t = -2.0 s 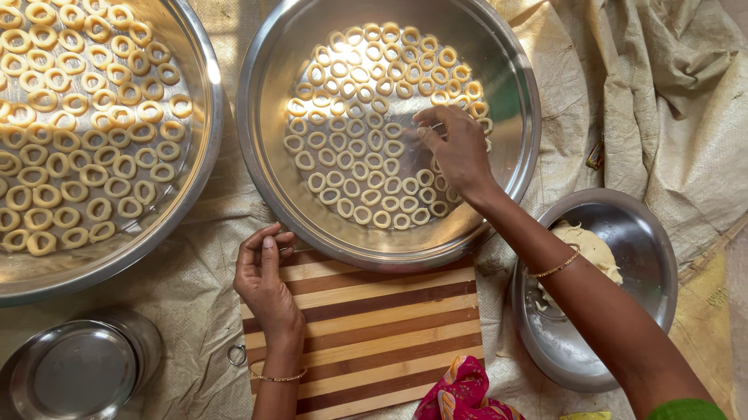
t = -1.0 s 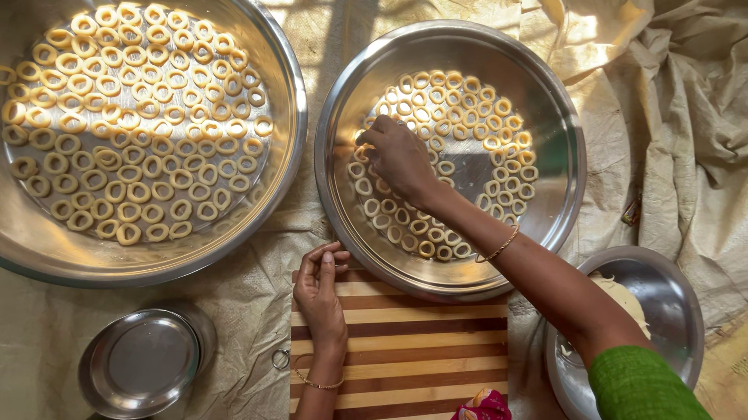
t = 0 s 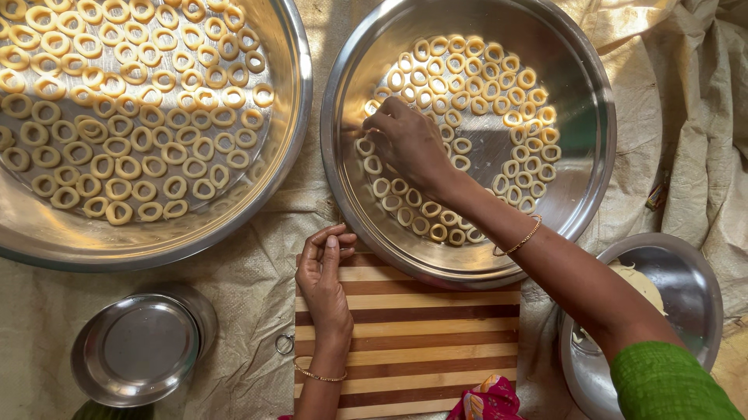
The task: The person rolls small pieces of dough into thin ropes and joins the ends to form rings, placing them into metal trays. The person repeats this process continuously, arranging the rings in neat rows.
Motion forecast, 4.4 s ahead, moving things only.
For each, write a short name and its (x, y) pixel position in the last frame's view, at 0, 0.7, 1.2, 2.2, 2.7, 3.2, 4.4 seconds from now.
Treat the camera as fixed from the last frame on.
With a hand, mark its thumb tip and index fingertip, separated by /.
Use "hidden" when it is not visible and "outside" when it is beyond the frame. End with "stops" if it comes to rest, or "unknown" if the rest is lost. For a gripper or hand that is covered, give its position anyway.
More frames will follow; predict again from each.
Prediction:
right hand: (370, 136)/(368, 126) (370, 133)/(374, 130) (371, 157)/(375, 146) (376, 166)/(377, 153) (374, 167)/(382, 156) (383, 162)/(380, 146) (382, 163)/(382, 160)

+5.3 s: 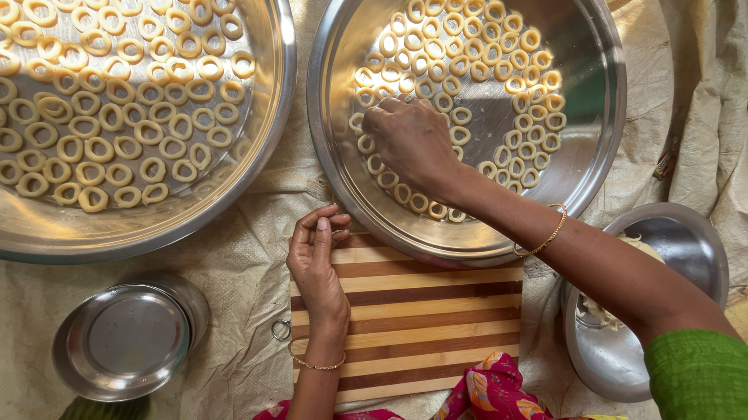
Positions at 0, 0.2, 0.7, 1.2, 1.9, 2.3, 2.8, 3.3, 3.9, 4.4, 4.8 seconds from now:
small piece of pale dough: hidden hidden hidden hidden hidden hidden hidden hidden (586, 99) (719, 252) hidden
right hand: (370, 126)/(371, 131) (369, 129)/(369, 132) (379, 123)/(370, 115) (383, 112)/(377, 111) (377, 116)/(369, 109) (376, 117)/(368, 110) (367, 113)/(362, 105) (388, 80)/(386, 69) (588, 101)/(585, 84) (713, 256)/(724, 236) (597, 286)/(638, 250)

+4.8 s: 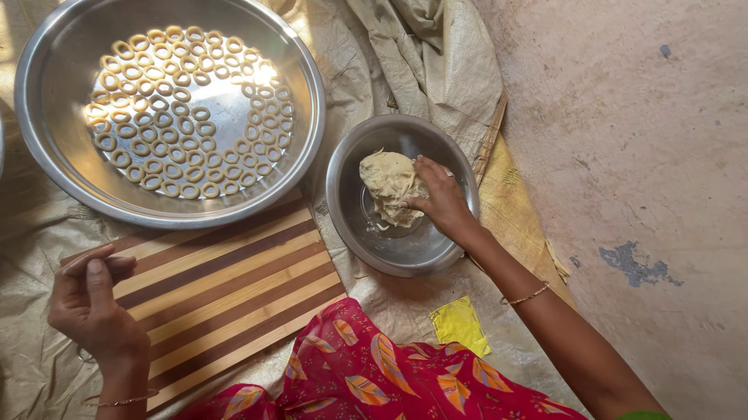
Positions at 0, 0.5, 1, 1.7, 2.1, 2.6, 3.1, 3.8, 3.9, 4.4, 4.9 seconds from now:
small piece of pale dough: hidden hidden hidden (428, 181) (422, 186) (427, 183) (430, 183) (381, 149) (322, 170) (252, 214) (160, 272)
left hand: (97, 265)/(113, 260) (98, 259)/(113, 253) (97, 258)/(111, 251) (91, 262)/(105, 253) (93, 260)/(107, 251) (91, 259)/(105, 251) (85, 260)/(99, 254) (159, 223)/(173, 215) (165, 223)/(178, 212) (115, 237)/(150, 199) (106, 238)/(145, 192)
right hand: (403, 202)/(415, 162) (404, 192)/(403, 190) (394, 190)/(399, 182) (434, 181)/(429, 176) (419, 189)/(424, 176) (429, 187)/(426, 178) (430, 183)/(426, 176) (393, 147)/(381, 140) (334, 169)/(321, 161) (157, 270)/(149, 259) (136, 204)/(125, 178)

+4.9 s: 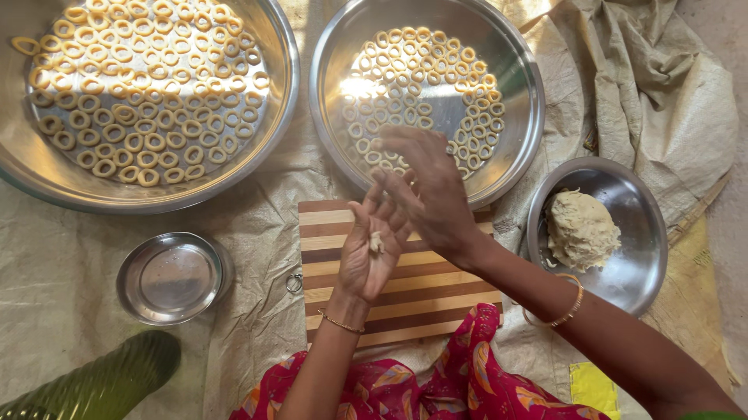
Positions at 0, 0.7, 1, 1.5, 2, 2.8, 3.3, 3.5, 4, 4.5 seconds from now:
small piece of pale dough: (376, 244) hidden hidden hidden hidden (409, 254) (466, 287) (520, 312) hidden hidden
left hand: (346, 201)/(387, 172) (340, 225)/(378, 189) (347, 227)/(384, 194) (353, 226)/(405, 202) (340, 233)/(395, 206) (355, 209)/(428, 194) (415, 233)/(494, 212) (457, 261)/(549, 228) (424, 318)/(492, 254) (397, 303)/(459, 234)
right hand: (383, 181)/(383, 157) (309, 287)/(301, 226) (318, 275)/(306, 225) (317, 289)/(309, 235) (318, 273)/(317, 222) (447, 166)/(431, 144) (522, 236)/(517, 190) (539, 231)/(550, 162) outside/(397, 323) outside/(368, 362)

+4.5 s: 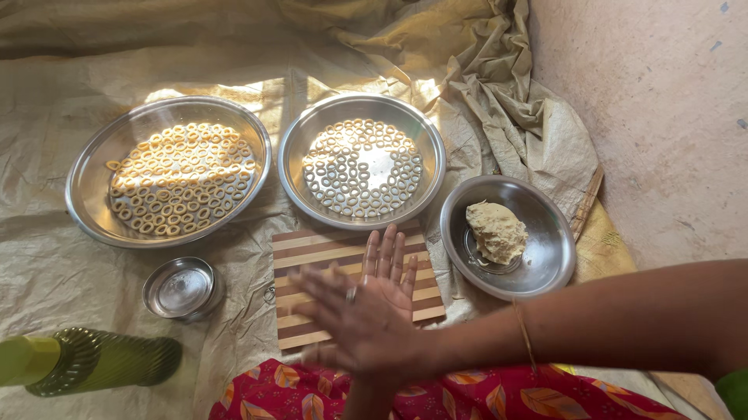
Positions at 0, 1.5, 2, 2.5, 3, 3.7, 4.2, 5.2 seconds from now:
small piece of pale dough: hidden hidden (384, 303) (354, 318) (382, 297) (386, 304) (389, 302) (394, 300)
left hand: (326, 280)/(370, 230) (343, 276)/(389, 238) (342, 281)/(382, 245) (334, 281)/(363, 245) (338, 278)/(376, 245) (344, 271)/(389, 238) (335, 279)/(384, 235) (354, 270)/(397, 242)
right hand: (302, 355)/(290, 299) (308, 266)/(303, 225) (324, 223)/(330, 203) (328, 269)/(330, 235) (335, 227)/(338, 197) (324, 259)/(326, 225) (322, 345)/(296, 303) (333, 246)/(326, 204)

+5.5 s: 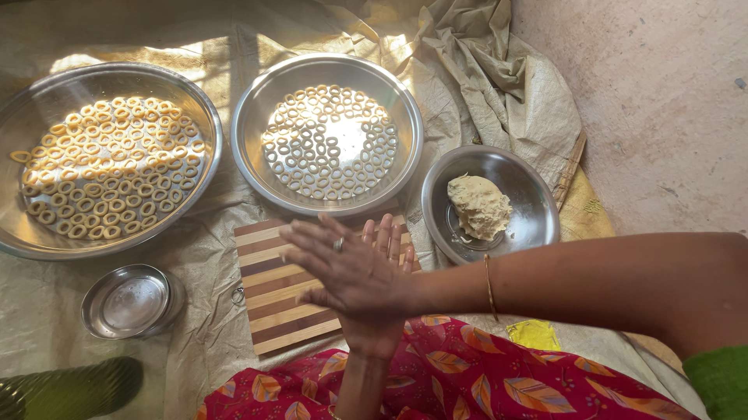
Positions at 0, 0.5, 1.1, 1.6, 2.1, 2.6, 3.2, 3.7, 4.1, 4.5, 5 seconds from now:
small piece of pale dough: (374, 292) (370, 291) (341, 264) (371, 212) (356, 219) (351, 228) (354, 232) (358, 230) (361, 232) (372, 237) (377, 242)
left hand: (328, 269)/(364, 227) (311, 274)/(356, 231) (290, 243)/(337, 200) (345, 228)/(365, 233) (353, 247)/(361, 247) (337, 236)/(346, 229) (353, 239)/(357, 235) (357, 238)/(358, 230) (362, 244)/(359, 231) (370, 247)/(366, 240) (366, 240)/(380, 245)
right hand: (299, 301)/(282, 248) (328, 217)/(325, 175) (374, 262)/(375, 255) (386, 199)/(384, 204) (369, 206)/(365, 208) (370, 228)/(365, 222) (358, 234)/(361, 225) (361, 232)/(365, 225) (364, 231)/(368, 225) (375, 233)/(373, 228) (491, 206)/(480, 206)

